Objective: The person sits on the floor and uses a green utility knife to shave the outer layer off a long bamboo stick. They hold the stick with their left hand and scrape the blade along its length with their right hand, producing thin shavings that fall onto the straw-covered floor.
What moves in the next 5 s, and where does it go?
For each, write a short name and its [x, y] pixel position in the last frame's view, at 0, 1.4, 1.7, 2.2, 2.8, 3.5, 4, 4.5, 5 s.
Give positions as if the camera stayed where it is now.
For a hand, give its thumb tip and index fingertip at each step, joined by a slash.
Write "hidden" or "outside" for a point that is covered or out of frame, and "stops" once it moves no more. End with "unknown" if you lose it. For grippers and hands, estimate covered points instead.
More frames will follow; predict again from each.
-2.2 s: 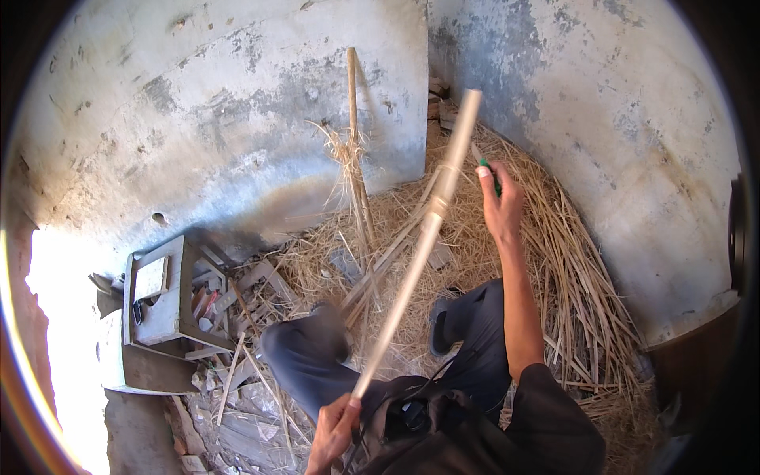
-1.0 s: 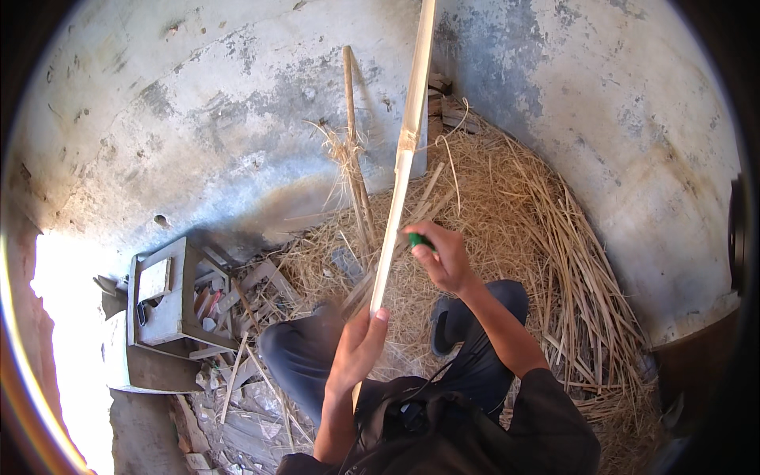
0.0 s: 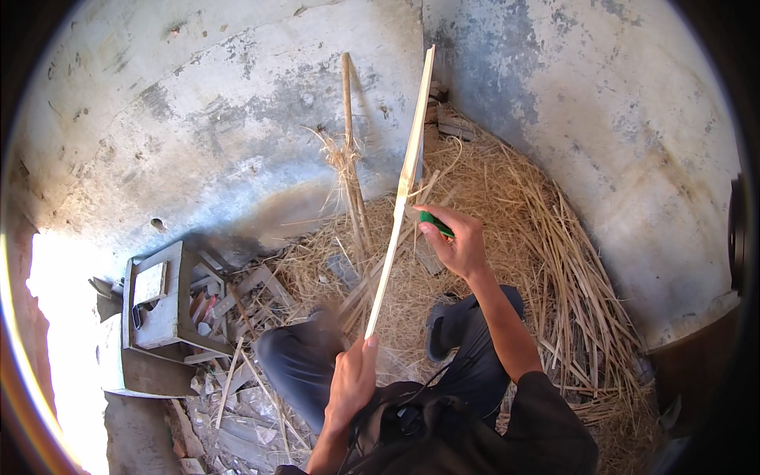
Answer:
long split bamboo strip: [400, 208] [421, 213] [411, 201] [389, 161] [384, 168] [450, 208] [384, 168] [389, 171] [392, 199]
green utility knife: [431, 221] [445, 200] [418, 232] [389, 278] [389, 271] [469, 207] [386, 281] [386, 277] [405, 247]
left hand: [372, 338]/[370, 353] [355, 361]/[367, 369] [359, 341]/[368, 349] [355, 309]/[369, 324] [359, 314]/[366, 329] [372, 364]/[369, 367] [351, 330]/[354, 340] [354, 331]/[357, 340] [355, 353]/[358, 365]
right hand: [421, 225]/[418, 208] [447, 201]/[426, 203] [415, 235]/[411, 234] [379, 288]/[387, 270] [382, 280]/[388, 262] [452, 200]/[446, 198] [380, 291]/[382, 274] [379, 287]/[385, 269] [396, 256]/[400, 240]

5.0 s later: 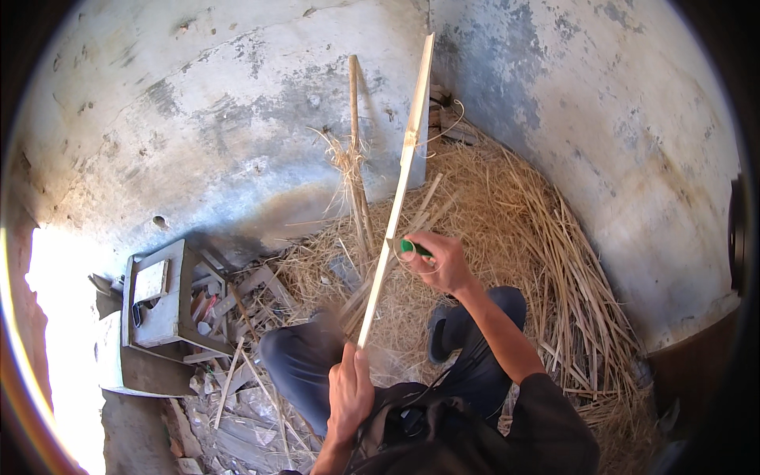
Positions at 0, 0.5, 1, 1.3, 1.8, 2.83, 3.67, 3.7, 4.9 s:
long split bamboo strip: [399, 199] [397, 240] [402, 229] [410, 204] [437, 196] [388, 163] [398, 176] [398, 176] [403, 237]
green utility knife: [411, 247] [426, 219] [437, 223] [428, 231] [466, 214] [391, 280] [406, 252] [407, 253] [445, 208]
left hand: [361, 352]/[363, 364] [355, 385]/[358, 399] [347, 372]/[350, 387] [367, 343]/[366, 349] [381, 341]/[378, 341] [366, 312]/[380, 316] [368, 333]/[379, 342] [368, 335]/[379, 344] [356, 388]/[366, 396]
right hand: [402, 256]/[406, 240] [418, 222]/[420, 217] [437, 204]/[418, 225] [411, 231]/[406, 226] [443, 210]/[435, 207] [384, 293]/[382, 270] [398, 261]/[398, 244] [399, 260]/[400, 243] [438, 196]/[423, 198]

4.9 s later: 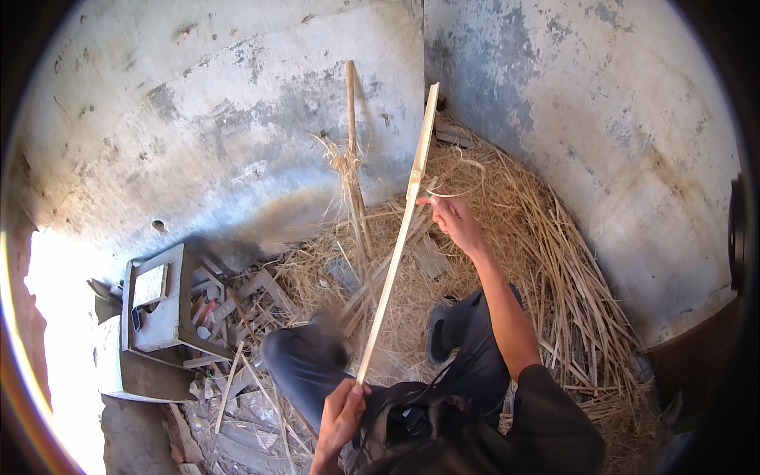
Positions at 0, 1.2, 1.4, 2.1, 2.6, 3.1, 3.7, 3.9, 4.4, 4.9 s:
long split bamboo strip: [401, 237] [389, 166] [392, 172] [381, 170] [382, 166] [395, 184] [407, 228] [405, 238] [426, 213] [400, 170]
green utility knife: [442, 209] [388, 276] [399, 259] [386, 286] [387, 278] [402, 254] [432, 207] [435, 205] [459, 208] [406, 262]
left hand: [358, 387]/[368, 395] [370, 310]/[371, 310] [370, 317]/[373, 319] [372, 317]/[377, 322] [372, 309]/[371, 325] [378, 328]/[376, 343] [371, 379]/[366, 392] [364, 389]/[361, 402] [366, 369]/[368, 376] [387, 317]/[383, 308]
right hand: [434, 197]/[419, 200] [382, 286]/[386, 269] [390, 269]/[394, 254] [379, 297]/[381, 279] [379, 289]/[382, 272] [395, 261]/[396, 249] [423, 209]/[423, 202] [428, 203]/[425, 200] [466, 188]/[447, 199] [389, 273]/[382, 262]

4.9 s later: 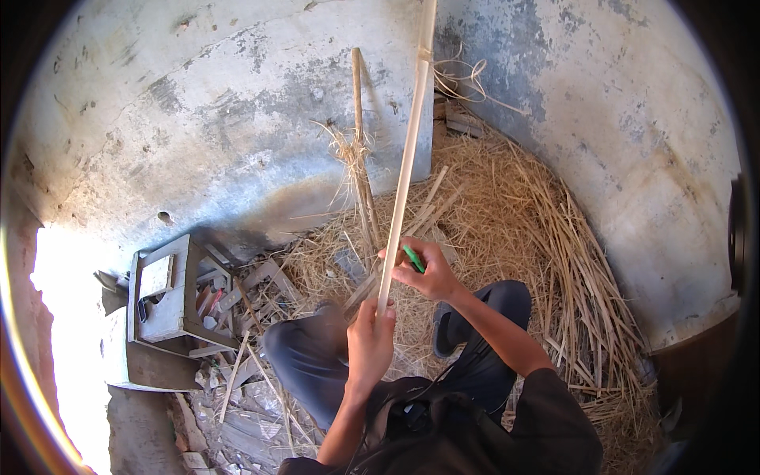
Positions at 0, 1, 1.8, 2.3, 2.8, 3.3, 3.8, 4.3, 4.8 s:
long split bamboo strip: [407, 160] [390, 159] [374, 160] [380, 157] [376, 157] [379, 157] [386, 164] stops
green utility knife: [412, 256] [402, 272] [396, 287] [394, 288] [392, 288] [389, 284] [401, 262] stops
left hand: [391, 312]/[387, 302] [390, 312]/[381, 324] [412, 308]/[377, 311] [414, 305]/[376, 315] [408, 300]/[373, 322] [391, 286]/[373, 318] [394, 300]/[377, 330] [393, 309]/[373, 337] [392, 321]/[371, 348]
right hand: [394, 268]/[387, 255] [398, 283]/[396, 265] [393, 298]/[396, 279] [393, 297]/[393, 280] [393, 296]/[388, 280] [392, 290]/[384, 272] [401, 269]/[396, 252] stops

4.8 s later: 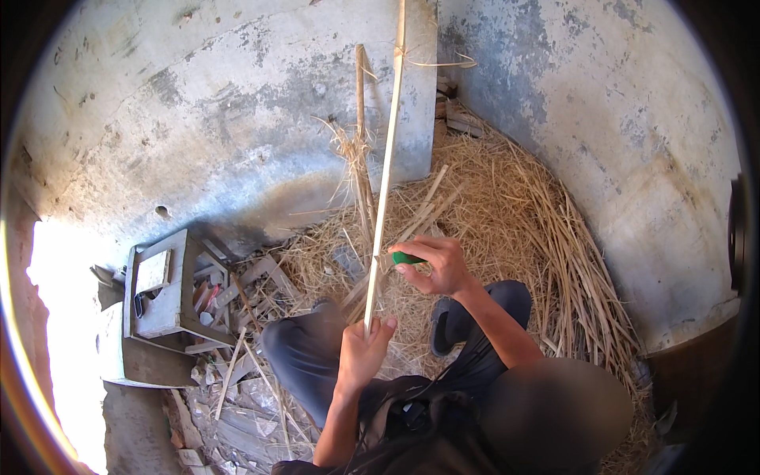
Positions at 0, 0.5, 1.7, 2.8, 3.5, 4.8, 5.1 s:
long split bamboo strip: [387, 166] [387, 169] [391, 224] [411, 186] [401, 210] [370, 175] [387, 179]
green utility knife: [403, 258] [403, 253] [422, 214] [431, 215] [425, 215] [440, 221] [467, 204]
left hand: [392, 320]/[371, 347] [392, 324]/[370, 350] [378, 389]/[355, 408] [371, 319]/[379, 308] [364, 344]/[375, 340] [355, 289]/[349, 282] [362, 297]/[355, 290]
right hand: [400, 265]/[396, 247] [398, 262]/[394, 246] [414, 218]/[415, 204] [425, 219]/[424, 203] [421, 221]/[421, 202] [426, 221]/[419, 213] [442, 204]/[452, 178]

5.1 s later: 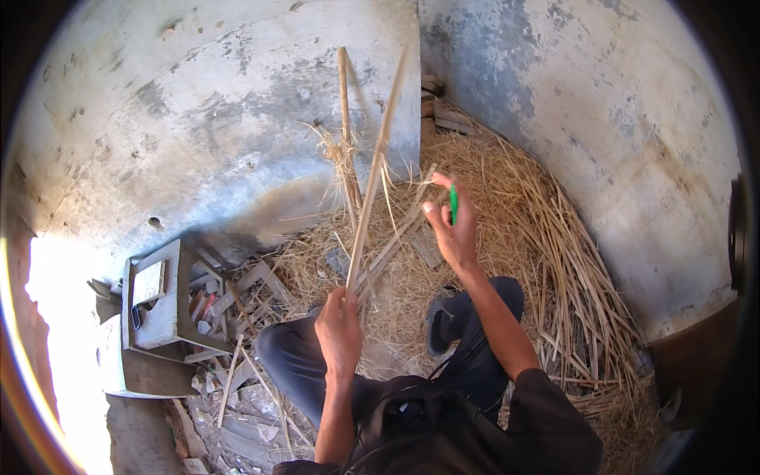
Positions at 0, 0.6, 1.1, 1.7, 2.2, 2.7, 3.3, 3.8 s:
long split bamboo strip: [373, 180] [409, 208] [399, 217] [410, 222] [365, 180] [366, 167] [370, 169] [371, 181]
green utility knife: [454, 202] [426, 209] [421, 212] [460, 189] [378, 273] [374, 274] [381, 258] [383, 255]
left hand: [352, 300]/[346, 293] [371, 327]/[365, 321] [349, 333]/[349, 325] [337, 356]/[346, 361] [347, 315]/[361, 328] [348, 310]/[362, 326] [349, 318]/[356, 339] [349, 325]/[355, 346]
right hand: [428, 203]/[438, 177] [413, 214]/[420, 189] [417, 213]/[418, 205] [437, 193]/[453, 166] [376, 278]/[374, 260] [371, 282]/[375, 266] [377, 268]/[378, 249] [379, 265]/[380, 246]

